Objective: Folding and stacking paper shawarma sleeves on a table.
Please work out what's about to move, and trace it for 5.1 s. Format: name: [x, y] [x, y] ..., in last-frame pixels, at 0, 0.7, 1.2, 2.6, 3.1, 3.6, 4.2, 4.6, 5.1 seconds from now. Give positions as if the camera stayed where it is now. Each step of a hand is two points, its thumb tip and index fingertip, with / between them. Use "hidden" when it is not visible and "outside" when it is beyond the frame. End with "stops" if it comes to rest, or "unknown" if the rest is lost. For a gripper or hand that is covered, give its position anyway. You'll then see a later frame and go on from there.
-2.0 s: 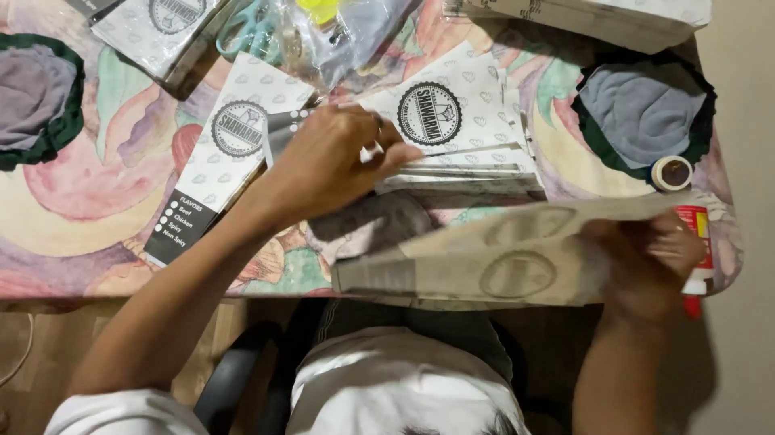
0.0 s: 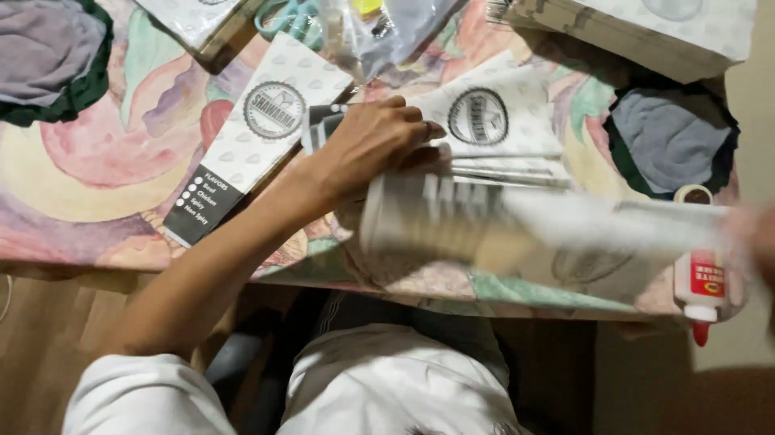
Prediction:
folded white shawarma paper sleeve: [557, 236] [447, 132] [447, 132] [447, 132] [447, 132] hidden hidden hidden hidden
bunch of nested shawarma paper sleeves: [260, 135] [260, 135] [260, 135] [220, 105] [463, 249] [575, 385] [502, 262] [515, 268] [493, 269]
folded white shawarma paper sleeve: hidden hidden hidden hidden hidden [516, 135] [474, 147] stops
left hand: [438, 153]/[426, 139] [390, 192]/[375, 85] [421, 202]/[418, 87] [202, 141]/[189, 118] [402, 263]/[384, 242] [458, 84]/[440, 75] [483, 198]/[451, 198] [453, 235]/[449, 244] [414, 155]/[417, 140]
right hand: [722, 314]/[699, 231] [475, 193]/[434, 75] [471, 198]/[443, 89] [560, 172]/[546, 105] [569, 239]/[613, 197] [716, 365]/[694, 342] [582, 245]/[598, 233] [579, 255]/[593, 246] [575, 272]/[565, 241]

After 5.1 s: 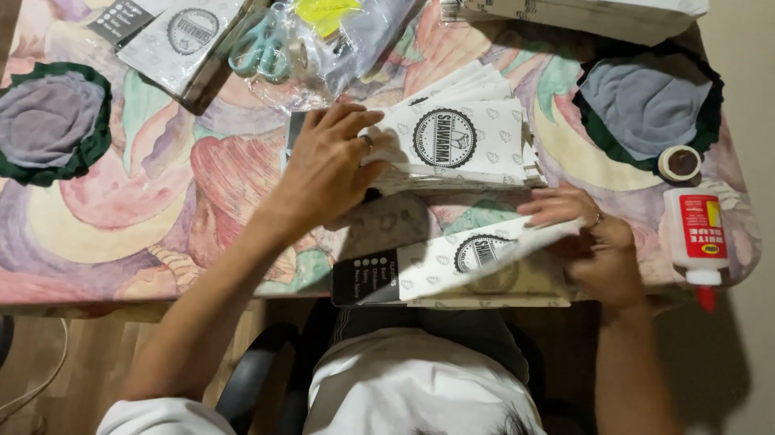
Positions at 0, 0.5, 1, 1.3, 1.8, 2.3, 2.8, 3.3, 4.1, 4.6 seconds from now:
bunch of nested shawarma paper sleeves: [466, 263] [444, 263] [444, 263] [444, 263] [444, 263] [444, 263] [444, 263] [469, 261] [464, 268] [508, 289]
folded white shawarma paper sleeve: [418, 143] [421, 133] [418, 124] [418, 137] stops
left hand: [384, 164]/[386, 150] [370, 147]/[363, 145] [376, 164]/[374, 140] [398, 206]/[396, 149] [417, 188]/[402, 125] [415, 172]/[387, 117] [442, 287]/[439, 227] [433, 278]/[425, 278] [426, 264]/[409, 258] [415, 218]/[383, 224]
right hand: [555, 256]/[537, 226] [505, 196]/[479, 174] [400, 223]/[392, 185] [441, 221]/[437, 173] [527, 168]/[537, 134] [417, 156]/[415, 104] [519, 226]/[520, 172] [525, 311]/[521, 247] [556, 257]/[569, 211] [647, 276]/[623, 243]

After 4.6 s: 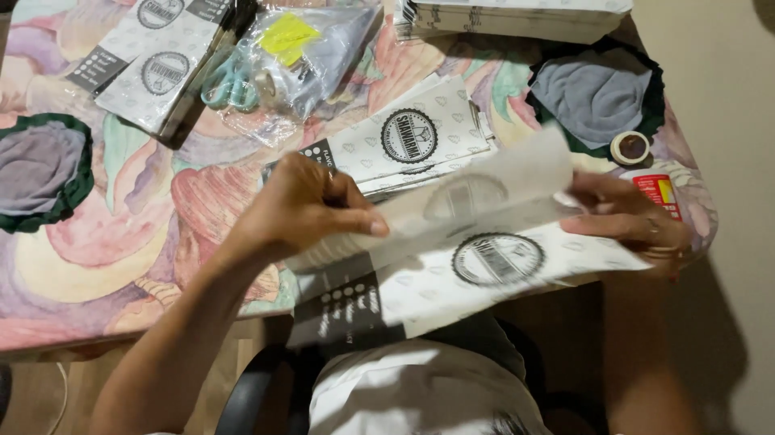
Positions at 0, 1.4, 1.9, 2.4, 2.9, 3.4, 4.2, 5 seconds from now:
bunch of nested shawarma paper sleeves: [460, 275] [453, 244] [548, 237] [523, 296] [468, 281] [449, 249] [511, 319] [509, 299]
folded white shawarma paper sleeve: hidden hidden [436, 223] [389, 165] [381, 171] [376, 163] [376, 163] hidden
folded white shawarma paper sleeve: hidden hidden hidden hidden hidden hidden [438, 201] [397, 159]
left hand: [381, 223]/[351, 231] [398, 241]/[399, 237] [357, 178]/[358, 184] [337, 137]/[336, 151] [387, 210]/[356, 191] [403, 264]/[400, 254] [381, 204]/[356, 215] [377, 215]/[375, 151]
right hand: [600, 253]/[577, 225] [546, 210]/[584, 185] [688, 247]/[640, 228] [668, 252]/[639, 241] [581, 247]/[583, 231] [538, 216]/[572, 185] [634, 201]/[621, 194] [643, 267]/[608, 252]

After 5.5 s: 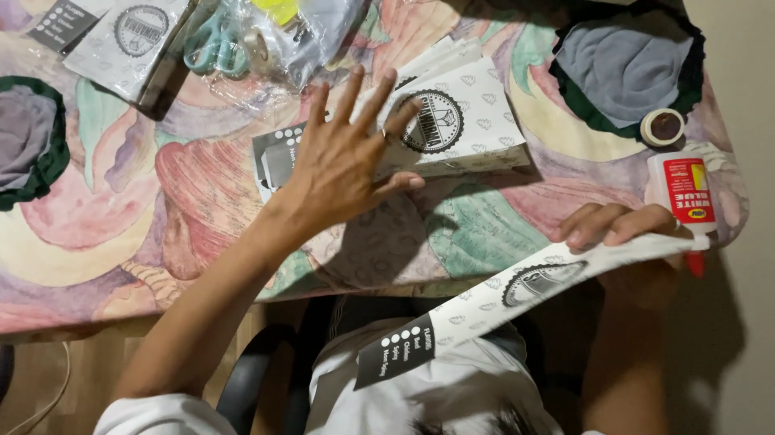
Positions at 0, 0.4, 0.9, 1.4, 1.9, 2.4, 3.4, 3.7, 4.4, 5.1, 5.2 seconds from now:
bunch of nested shawarma paper sleeves: [509, 296] [430, 292] [440, 150] [459, 208] [472, 241] [462, 240] [567, 343] [534, 326] [487, 256] [473, 248] [511, 286]
folded white shawarma paper sleeve: hidden hidden hidden hidden hidden hidden [408, 118] [396, 128] stops
left hand: [424, 183]/[414, 95] [418, 182]/[427, 121] [375, 184]/[387, 161] [349, 133]/[357, 122] [406, 244]/[367, 259] [412, 244]/[400, 239] [369, 75]/[366, 83] [406, 155]/[381, 148] [440, 260]/[427, 260] [420, 239]/[392, 237] [397, 170]/[373, 171]
right hand: [664, 253]/[610, 242] [528, 196]/[504, 146] [526, 147]/[519, 148] [564, 169]/[557, 148] [540, 197]/[551, 180] [545, 207]/[571, 165] [713, 277]/[646, 266] [667, 268]/[614, 254] [556, 210]/[570, 185] [609, 245]/[618, 176] [667, 266]/[671, 182]

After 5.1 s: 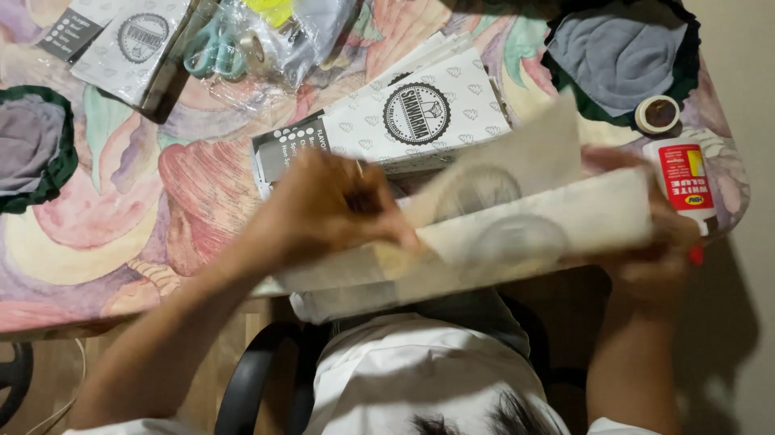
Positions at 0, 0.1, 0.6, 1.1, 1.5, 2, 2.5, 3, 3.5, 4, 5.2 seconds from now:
bunch of nested shawarma paper sleeves: [466, 242] [508, 280] [525, 304] [487, 230] [467, 228] [288, 201] [71, 169] [352, 160] [401, 214] [542, 350] [446, 222]
folded white shawarma paper sleeve: hidden [435, 184] [398, 123] [385, 126] [385, 126] hidden hidden hidden hidden hidden hidden
folded white shawarma paper sleeve: hidden hidden hidden hidden hidden [400, 141] [299, 112] [299, 112] [299, 112] hidden hidden
folded white shawarma paper sleeve: hidden hidden hidden hidden hidden hidden hidden hidden [363, 137] [382, 116] [364, 117]
left hand: [412, 233]/[384, 231] [387, 165]/[362, 166] [388, 137]/[378, 126] [425, 242]/[421, 237] [415, 248]/[377, 239] unknown
right hand: [604, 236]/[611, 166] [665, 256]/[665, 171] [688, 264]/[627, 238] [571, 208]/[591, 180] [571, 218]/[608, 196] [600, 33]/[582, 24] [532, 84]/[486, 87] [486, 170]/[521, 76] [536, 213]/[567, 151] [659, 257]/[591, 268] [540, 237]/[579, 184]

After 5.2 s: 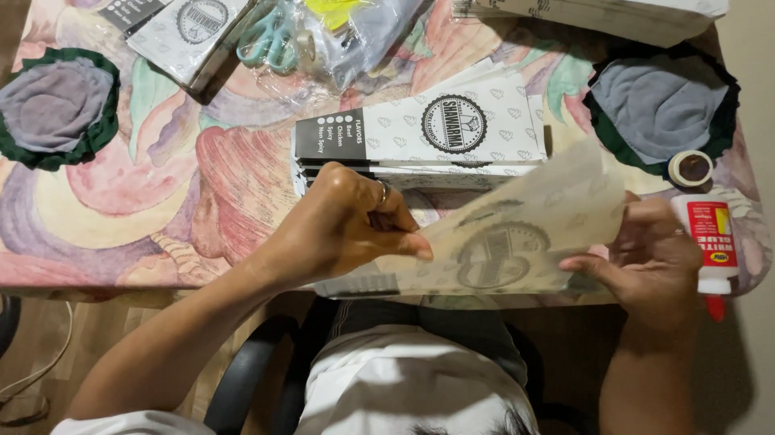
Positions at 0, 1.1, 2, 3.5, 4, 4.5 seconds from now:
bunch of nested shawarma paper sleeves: [478, 242] [496, 286] [476, 258] [478, 225] [440, 142] [431, 136]
left hand: [430, 259]/[409, 254] [448, 209]/[409, 225] [442, 283]/[403, 268] [406, 193]/[392, 207] [391, 184]/[367, 136] [369, 198]/[364, 124]
right hand: [565, 269]/[611, 224] [582, 250]/[590, 236] [568, 268]/[616, 269] [604, 170]/[608, 177] [557, 122]/[514, 115] [471, 186]/[421, 85]

